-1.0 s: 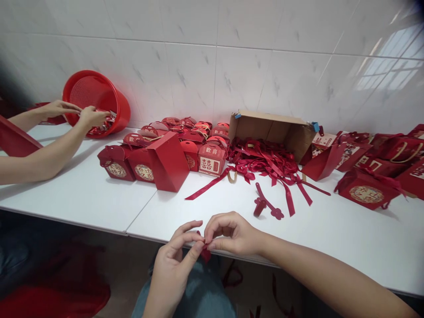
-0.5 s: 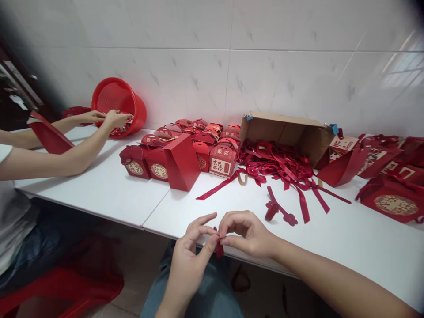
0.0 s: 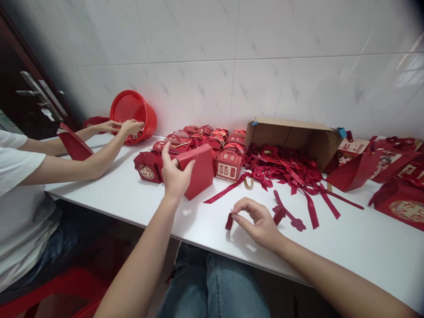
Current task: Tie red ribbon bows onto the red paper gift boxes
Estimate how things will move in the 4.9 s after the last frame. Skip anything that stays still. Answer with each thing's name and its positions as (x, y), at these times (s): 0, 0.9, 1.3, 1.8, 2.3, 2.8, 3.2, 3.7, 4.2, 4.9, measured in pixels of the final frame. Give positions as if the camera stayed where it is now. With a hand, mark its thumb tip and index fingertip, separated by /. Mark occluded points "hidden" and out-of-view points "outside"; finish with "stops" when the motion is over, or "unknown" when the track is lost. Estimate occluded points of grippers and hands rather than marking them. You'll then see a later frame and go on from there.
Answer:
red paper gift box: (197, 170) (230, 200) (235, 202) (238, 202) (241, 204) (241, 210) (236, 207) (236, 209) (236, 214) (244, 206)
dark red ribbon: (229, 222) (237, 219) (240, 218) (242, 218) (244, 221) (257, 226) (239, 222) (212, 232) (233, 244) (235, 248)
left hand: (195, 161)/(172, 142) (226, 216)/(232, 211) (228, 216)/(233, 213) (229, 215)/(232, 212) (230, 217)/(235, 214) (247, 231)/(237, 213) (236, 217)/(222, 193) (210, 234)/(211, 236) (206, 248)/(211, 235) (230, 233)/(255, 226)
right hand: (234, 215)/(235, 215) (246, 214)/(242, 218) (249, 215)/(244, 220) (250, 214)/(245, 219) (252, 215)/(250, 219) (252, 223)/(258, 217) (251, 221)/(259, 218) (252, 226)/(257, 224) (247, 239)/(254, 239) (248, 240)/(253, 240)

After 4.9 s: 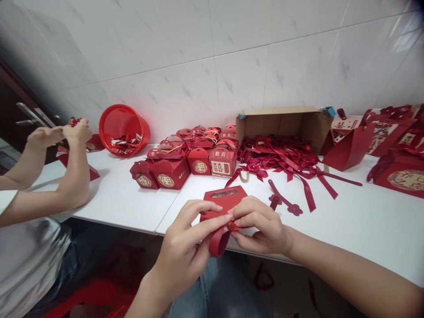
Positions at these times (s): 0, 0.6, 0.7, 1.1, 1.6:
dark red ribbon: (219, 241) (218, 233) (217, 232) (220, 237) (221, 244)
left hand: (214, 228)/(235, 218) (222, 224)/(235, 216) (221, 223)/(235, 214) (224, 229)/(234, 221) (220, 230)/(230, 230)
right hand: (235, 232)/(236, 232) (233, 232)/(235, 230) (234, 232)/(234, 230) (235, 231)/(235, 229) (236, 231)/(229, 216)

